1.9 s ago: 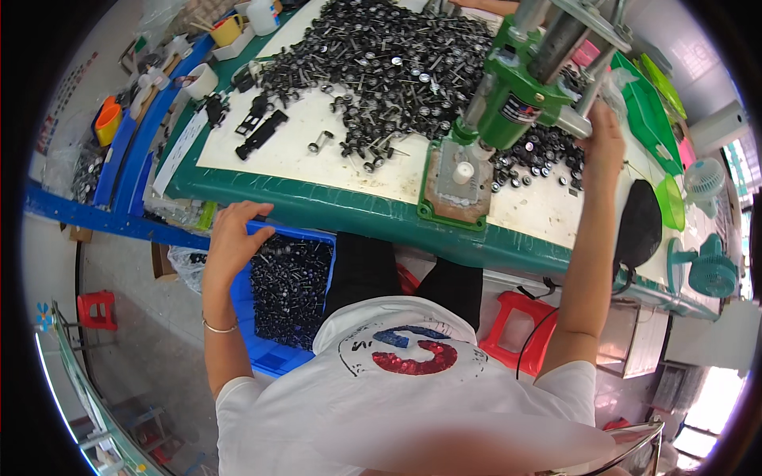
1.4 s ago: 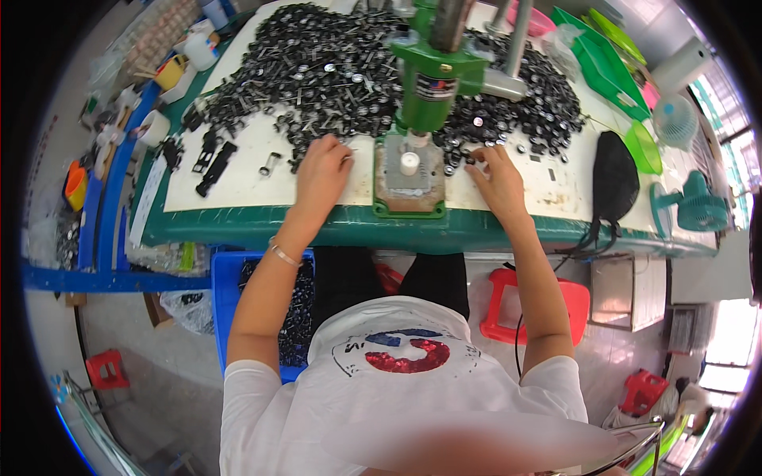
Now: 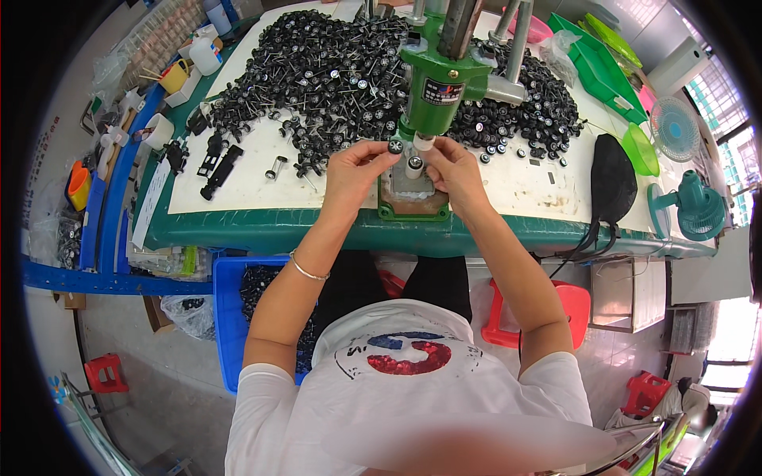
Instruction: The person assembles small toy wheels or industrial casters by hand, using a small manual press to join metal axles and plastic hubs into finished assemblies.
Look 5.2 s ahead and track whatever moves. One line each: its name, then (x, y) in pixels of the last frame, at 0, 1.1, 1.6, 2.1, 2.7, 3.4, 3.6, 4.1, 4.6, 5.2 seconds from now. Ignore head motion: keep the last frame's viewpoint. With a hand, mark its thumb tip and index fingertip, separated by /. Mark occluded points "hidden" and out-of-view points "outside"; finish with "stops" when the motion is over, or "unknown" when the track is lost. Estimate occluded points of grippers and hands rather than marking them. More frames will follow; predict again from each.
metal press lever with red knob: (520, 33) (537, 43) (596, 63) (522, 33) (522, 35) (522, 35) (522, 35) (522, 35) (530, 39) (547, 52)
black toy wheels on metal axles: (394, 148) (414, 155) (412, 156) (348, 132) (356, 156) (360, 157) (371, 155) (389, 153) stops
small black toy wheel: hidden hidden hidden hidden (468, 158) (415, 161) stops
left hand: (395, 158)/(394, 150) (419, 156)/(420, 150) (418, 157)/(416, 140) (359, 145)/(364, 133) (368, 163)/(365, 154) (387, 158)/(386, 151) (401, 157)/(400, 149) (420, 155)/(420, 148) stops
right hand: (426, 146)/(421, 146) outside (623, 40)/(592, 58) outside (471, 167)/(471, 158) (418, 162)/(417, 155) (419, 160)/(416, 156) (516, 60)/(497, 55) outside outside

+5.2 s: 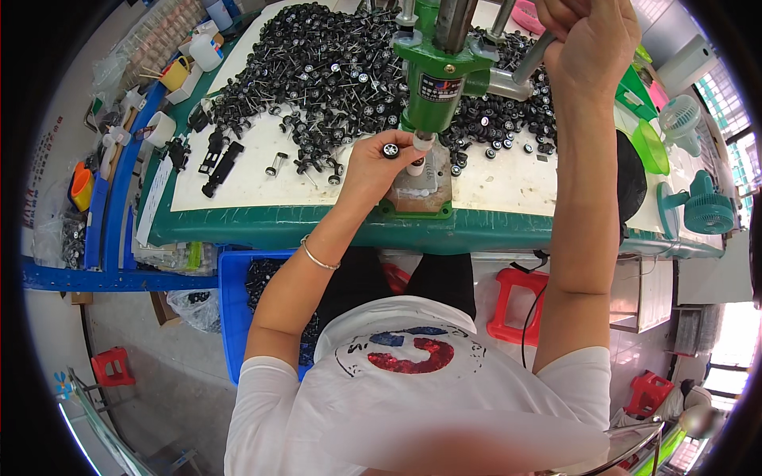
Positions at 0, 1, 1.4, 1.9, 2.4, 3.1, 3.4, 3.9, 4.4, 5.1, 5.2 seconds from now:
metal press lever with red knob: (545, 43) (580, 34) (518, 8) (520, 27) (520, 27) (520, 27) (520, 27) (523, 33) (579, 36) (537, 28) (524, 23)
black toy wheels on metal axles: (391, 151) (399, 153) (370, 142) (327, 167) (320, 127) (361, 151) (389, 147) (394, 143) (395, 148) (398, 147) (384, 137)
small black toy wheel: hidden hidden hidden hidden (459, 158) (416, 158) (414, 162) (415, 163) (415, 164) hidden hidden
left hand: (421, 153)/(420, 146) (427, 154)/(427, 133) (390, 144)/(391, 129) (338, 169)/(336, 156) (344, 124)/(343, 123) (390, 156)/(387, 149) (419, 155)/(418, 147) (420, 151)/(418, 142) (418, 154)/(418, 144) (426, 151)/(424, 134) (405, 141)/(404, 129)
right hand: outside outside outside (476, 161)/(475, 151) (461, 168)/(464, 160) (424, 164)/(424, 141) (506, 93)/(498, 83) outside outside/(590, 12) outside outside

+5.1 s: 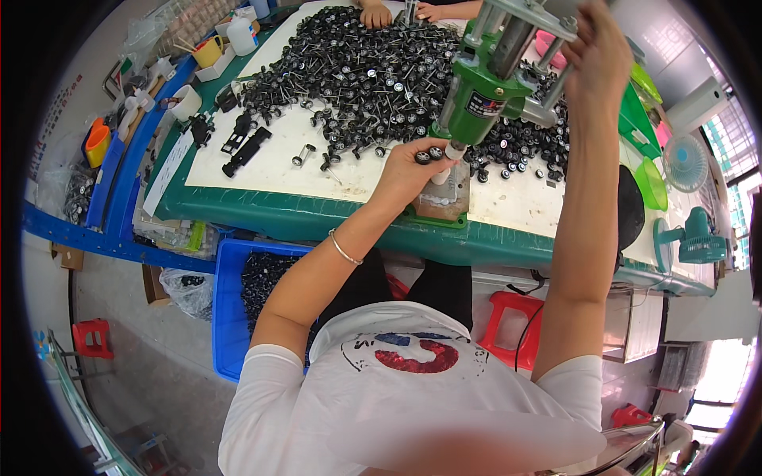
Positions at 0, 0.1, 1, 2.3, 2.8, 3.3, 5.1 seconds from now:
metal press lever with red knob: (569, 68) (557, 61) (554, 62) (554, 62) (556, 69) (573, 84) (555, 65)
black toy wheels on metal axles: (429, 156) (417, 145) (368, 150) (429, 158) (430, 154) (429, 158) hidden
small black toy wheel: hidden hidden (484, 175) (442, 174) (443, 172) (443, 174) hidden
left hand: (454, 163)/(453, 148) (436, 151)/(437, 140) (391, 144)/(391, 146) (449, 170)/(447, 162) (451, 166)/(449, 153) (451, 167)/(447, 154) (392, 150)/(394, 147)
right hand: (601, 9)/(584, 16) outside/(562, 5) (482, 184)/(488, 171) (552, 100)/(538, 90) outside (627, 17)/(607, 19) (484, 183)/(486, 175)

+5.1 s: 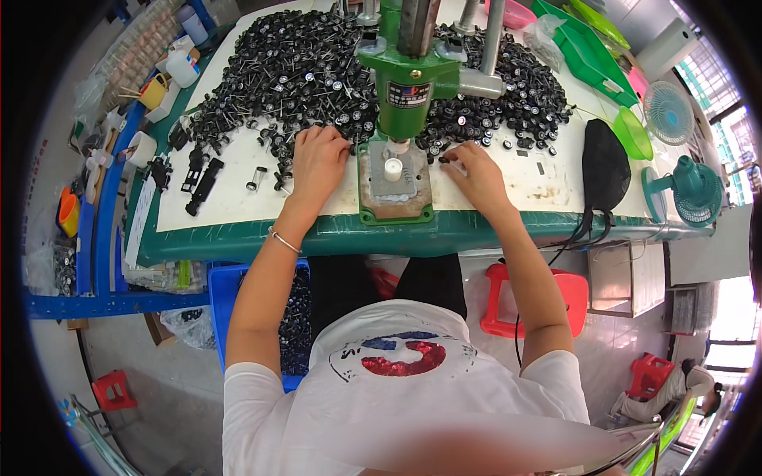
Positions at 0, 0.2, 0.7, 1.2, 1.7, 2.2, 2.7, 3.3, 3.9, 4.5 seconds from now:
metal press lever with red knob: (494, 26) (494, 26) (494, 26) (494, 26) (500, 26) (525, 29) (554, 23) (504, 27) stops
black toy wheels on metal axles: (346, 143) (331, 128) (373, 144) (395, 148) (400, 157) (399, 157) (400, 157) (310, 163) (323, 158) (344, 162)
small black toy wheel: (444, 158) (427, 143) (396, 164) (398, 166) (398, 168) (398, 169) hidden hidden hidden hidden
small black toy wheel: hidden hidden hidden hidden hidden hidden hidden hidden (439, 153) (411, 162)
left hand: (346, 151)/(347, 147) (334, 136)/(333, 130) (370, 151)/(369, 145) (393, 158)/(392, 149) (405, 156)/(406, 150) (403, 159)/(404, 152) (405, 159)/(401, 136) (314, 167)/(311, 156) (328, 142)/(326, 140) (372, 159)/(371, 152)
right hand: (449, 166)/(452, 157) (438, 156)/(435, 142) (405, 174)/(405, 157) (461, 119)/(456, 105) outside unknown

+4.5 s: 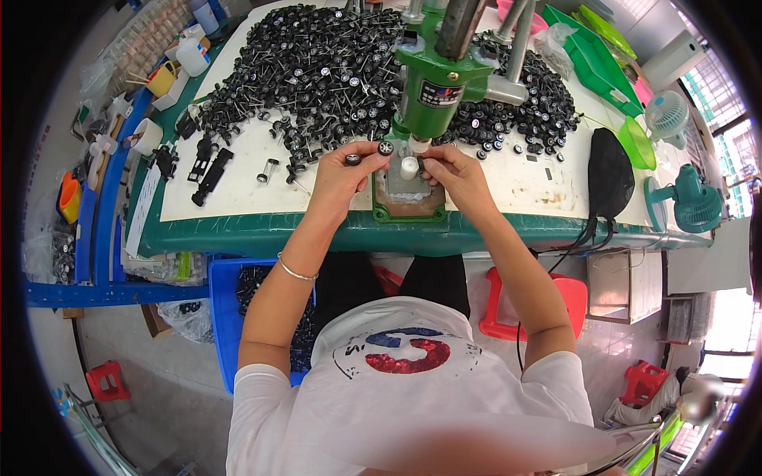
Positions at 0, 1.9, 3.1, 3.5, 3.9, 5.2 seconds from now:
metal press lever with red knob: (522, 36) (578, 63) outside (540, 12) hidden outside
blue plastic bin of wheel assemblies: (260, 321) (260, 321) (260, 321) (269, 343) (268, 335) (274, 318)
black toy wheels on metal axles: (355, 159) (382, 157) hidden hidden hidden hidden
left hand: (384, 157)/(382, 150) (413, 158)/(413, 149) (303, 264)/(309, 265) (315, 337)/(314, 339) (318, 335)/(320, 338) (275, 73)/(269, 69)
right hand: (426, 164)/(420, 156) (659, 24)/(624, 37) outside outside (544, 79)/(540, 71) (514, 158)/(512, 154)

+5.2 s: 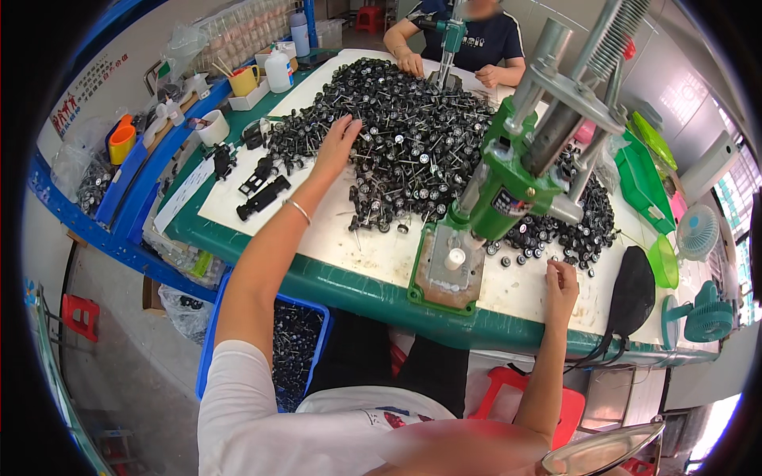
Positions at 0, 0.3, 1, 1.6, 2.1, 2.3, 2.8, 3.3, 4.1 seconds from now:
metal axle with one black wheel: hidden hidden hidden hidden hidden hidden hidden (357, 247) (401, 256)
small black toy wheel: hidden hidden hidden hidden hidden hidden hidden (506, 258) (457, 251)
left hand: (357, 124)/(350, 117) (402, 111)/(392, 108) (385, 163)/(378, 149) (335, 178)/(322, 164) (355, 196)/(356, 181) (318, 191)/(319, 174) (385, 244)/(368, 190) (357, 255)/(353, 241) (396, 260)/(400, 249)
right hand: (551, 269)/(549, 265) (551, 271)/(548, 271) (545, 267)/(544, 267) (539, 270)/(540, 271) (539, 275)/(539, 273) (539, 275)/(539, 274) (540, 271)/(541, 269) (502, 261)/(508, 256) (453, 260)/(456, 246)

